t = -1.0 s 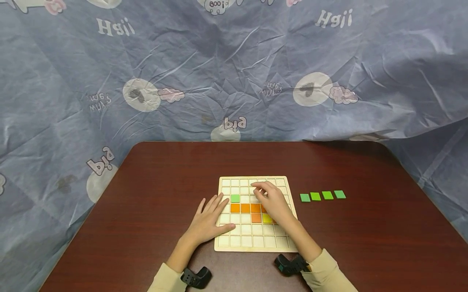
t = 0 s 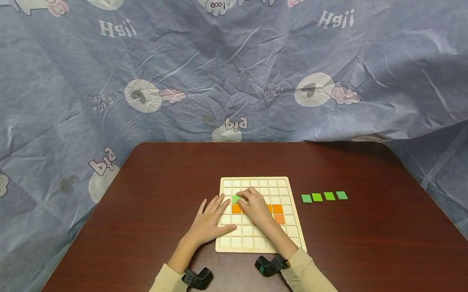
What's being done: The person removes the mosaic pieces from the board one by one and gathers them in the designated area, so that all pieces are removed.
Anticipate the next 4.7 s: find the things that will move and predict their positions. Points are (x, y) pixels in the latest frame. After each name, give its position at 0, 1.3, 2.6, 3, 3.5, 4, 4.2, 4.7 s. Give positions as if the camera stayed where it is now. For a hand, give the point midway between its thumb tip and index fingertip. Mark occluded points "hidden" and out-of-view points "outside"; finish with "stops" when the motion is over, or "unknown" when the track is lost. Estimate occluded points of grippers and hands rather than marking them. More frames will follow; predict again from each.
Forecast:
light green square tile: (236, 199) (236, 199) (244, 196) (264, 194) (293, 191) (330, 191) (344, 189) (357, 192)
right hand: (241, 199) (241, 199) (249, 195) (267, 193) (298, 190) (336, 186) (349, 186) (363, 188)

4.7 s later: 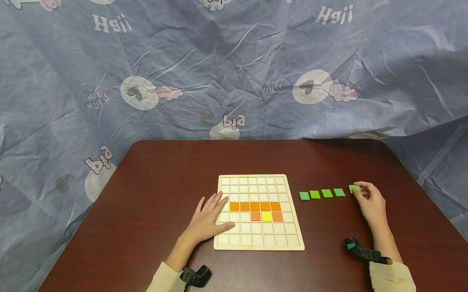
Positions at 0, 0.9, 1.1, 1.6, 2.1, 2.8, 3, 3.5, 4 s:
right hand: (361, 186) (358, 188) (359, 188) (359, 188) (359, 188) (358, 184) (347, 179) (299, 188) (282, 204)

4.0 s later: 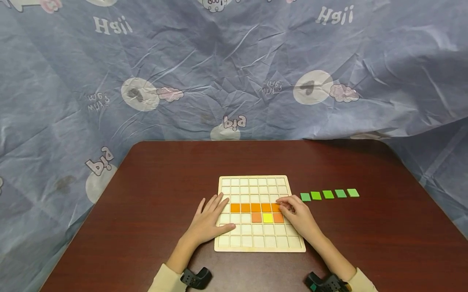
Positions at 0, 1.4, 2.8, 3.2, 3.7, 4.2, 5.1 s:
orange square tile: (276, 208) (277, 208) (279, 208) (298, 207) (310, 207) stops
right hand: (282, 205) (281, 208) (283, 208) (300, 205) (314, 205) stops

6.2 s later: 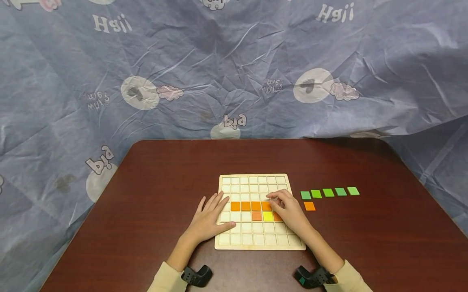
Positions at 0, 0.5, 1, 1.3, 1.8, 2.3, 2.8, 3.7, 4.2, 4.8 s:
orange square tile: (266, 206) (266, 206) (266, 206) (267, 206) (267, 206) (268, 205) (281, 202) (322, 203) stops
right hand: (274, 201) (272, 204) (271, 205) (271, 205) (271, 205) (271, 204) (284, 200) (325, 200) stops

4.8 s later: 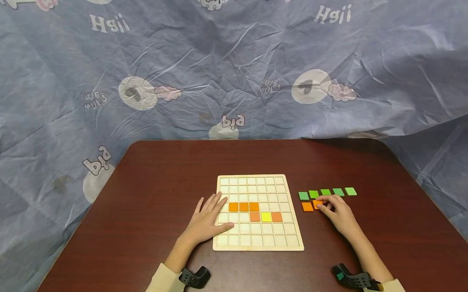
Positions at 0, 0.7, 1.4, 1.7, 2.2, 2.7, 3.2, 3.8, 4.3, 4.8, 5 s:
right hand: (322, 203) (322, 204) (322, 200) (306, 201) (265, 203) (261, 204) stops

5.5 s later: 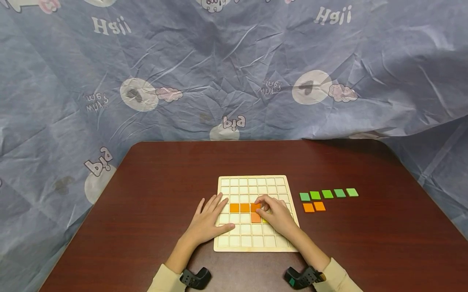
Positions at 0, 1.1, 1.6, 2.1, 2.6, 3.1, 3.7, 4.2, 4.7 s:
orange square tile: (256, 208) (297, 200) (331, 202) stops
right hand: (260, 208) (302, 198) (336, 198) (338, 201) (336, 202) (336, 202) (336, 202) (337, 202) (333, 200)

